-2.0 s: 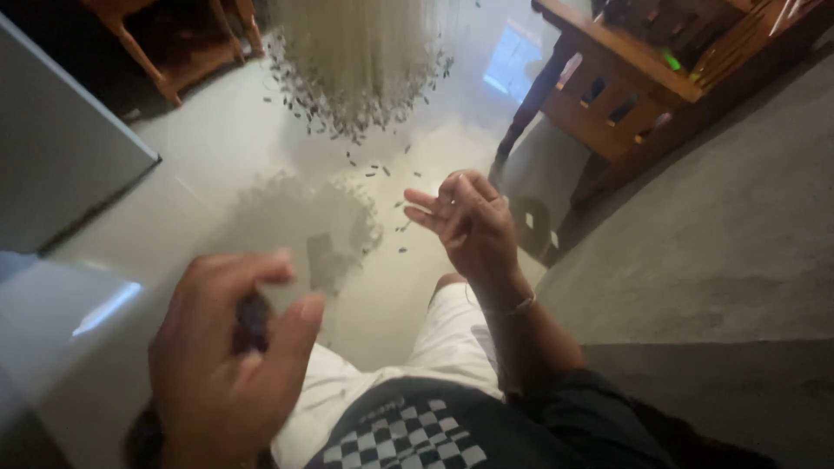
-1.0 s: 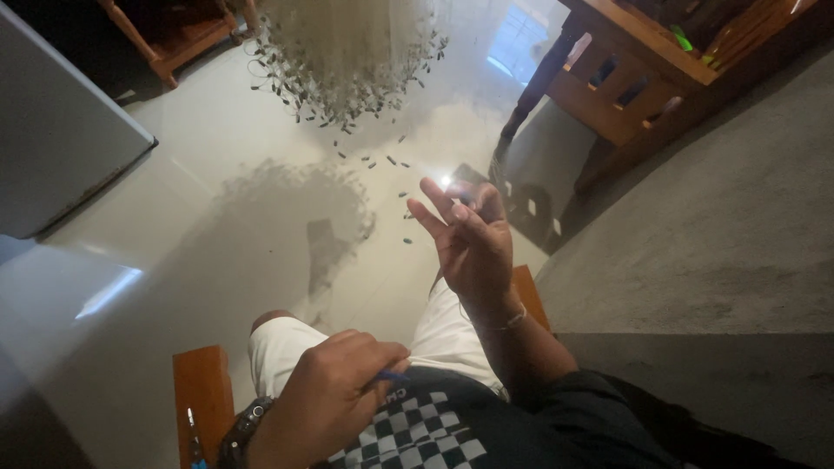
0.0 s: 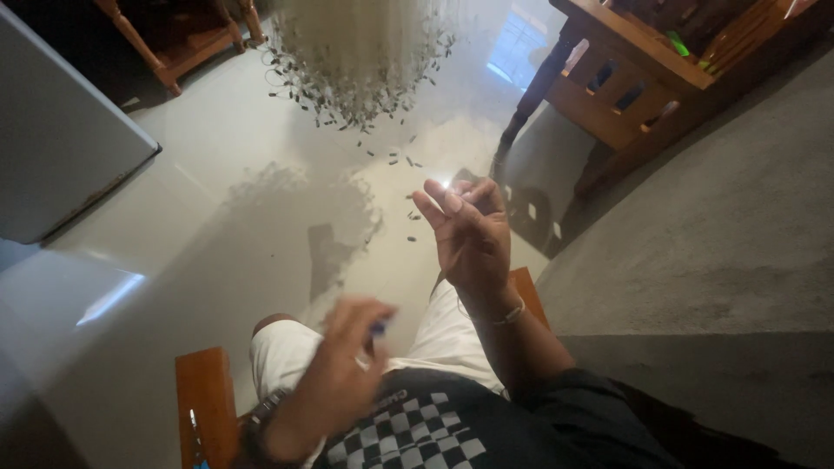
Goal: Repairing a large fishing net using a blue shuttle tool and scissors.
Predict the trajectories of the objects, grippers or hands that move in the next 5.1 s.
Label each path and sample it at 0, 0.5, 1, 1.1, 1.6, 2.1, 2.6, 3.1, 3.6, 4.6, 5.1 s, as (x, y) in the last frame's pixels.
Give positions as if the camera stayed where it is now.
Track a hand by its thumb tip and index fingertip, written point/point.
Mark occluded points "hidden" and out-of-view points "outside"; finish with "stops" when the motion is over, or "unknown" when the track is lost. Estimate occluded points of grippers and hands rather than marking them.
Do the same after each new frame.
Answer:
blue netting shuttle: (375, 334) (401, 201) (435, 193) (450, 193) (446, 253) (453, 285) (452, 286) (432, 241) (430, 260) (431, 255) (411, 211)
left hand: (377, 343)/(398, 317) (390, 208)/(404, 197) (445, 207)/(445, 187) (457, 203)/(462, 180) (446, 267)/(453, 259) (455, 269)/(439, 248) (452, 255)/(433, 256) (437, 246)/(429, 249) (436, 251)/(426, 255) (432, 248)/(426, 253) (416, 195)/(409, 171)
right hand: (450, 200)/(468, 208) (449, 202)/(467, 207) (438, 205)/(462, 207) (437, 208)/(460, 209) (442, 202)/(464, 204) (472, 201)/(481, 194) (476, 198)/(485, 193) (469, 201)/(481, 195) stops

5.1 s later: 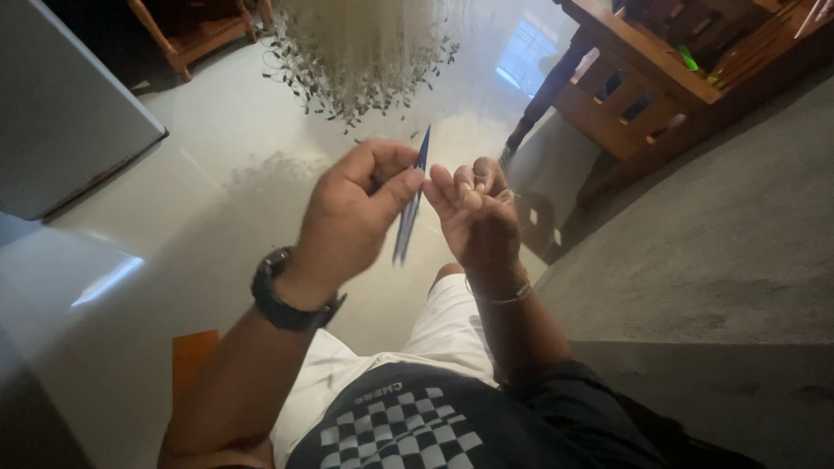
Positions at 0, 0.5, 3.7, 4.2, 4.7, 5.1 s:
blue netting shuttle: (413, 195) (284, 125) (301, 318) (302, 265) (282, 307) (286, 355)
left hand: (418, 179)/(413, 155) (287, 142)/(280, 118) (336, 315)/(337, 316) (323, 261)/(322, 253) (318, 303)/(316, 299) (330, 352)/(326, 352)
right hand: (470, 194)/(484, 190) (457, 196)/(476, 194) (531, 183)/(529, 189) (506, 191)/(505, 193) (540, 195)/(513, 178) (527, 211)/(506, 196)

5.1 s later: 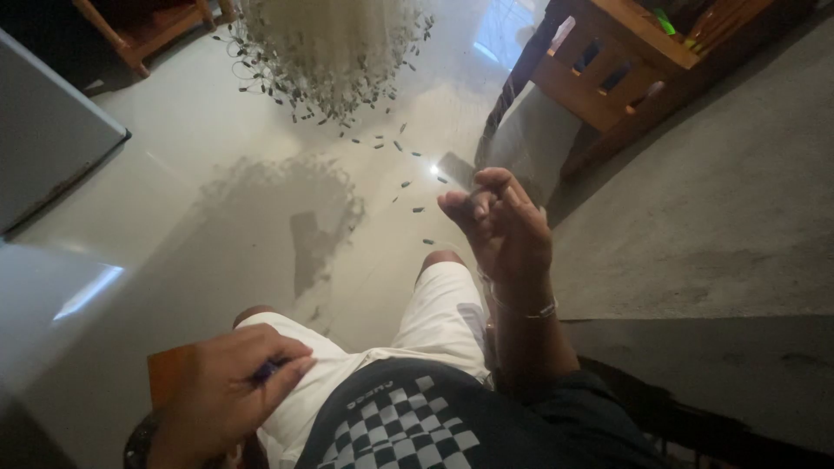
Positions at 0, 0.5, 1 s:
blue netting shuttle: (265, 371) (274, 369) (284, 384)
left hand: (311, 363)/(307, 362) (316, 363)/(312, 367) (328, 381)/(328, 374)
right hand: (504, 199)/(481, 184) (492, 200)/(485, 174) (476, 191)/(469, 176)

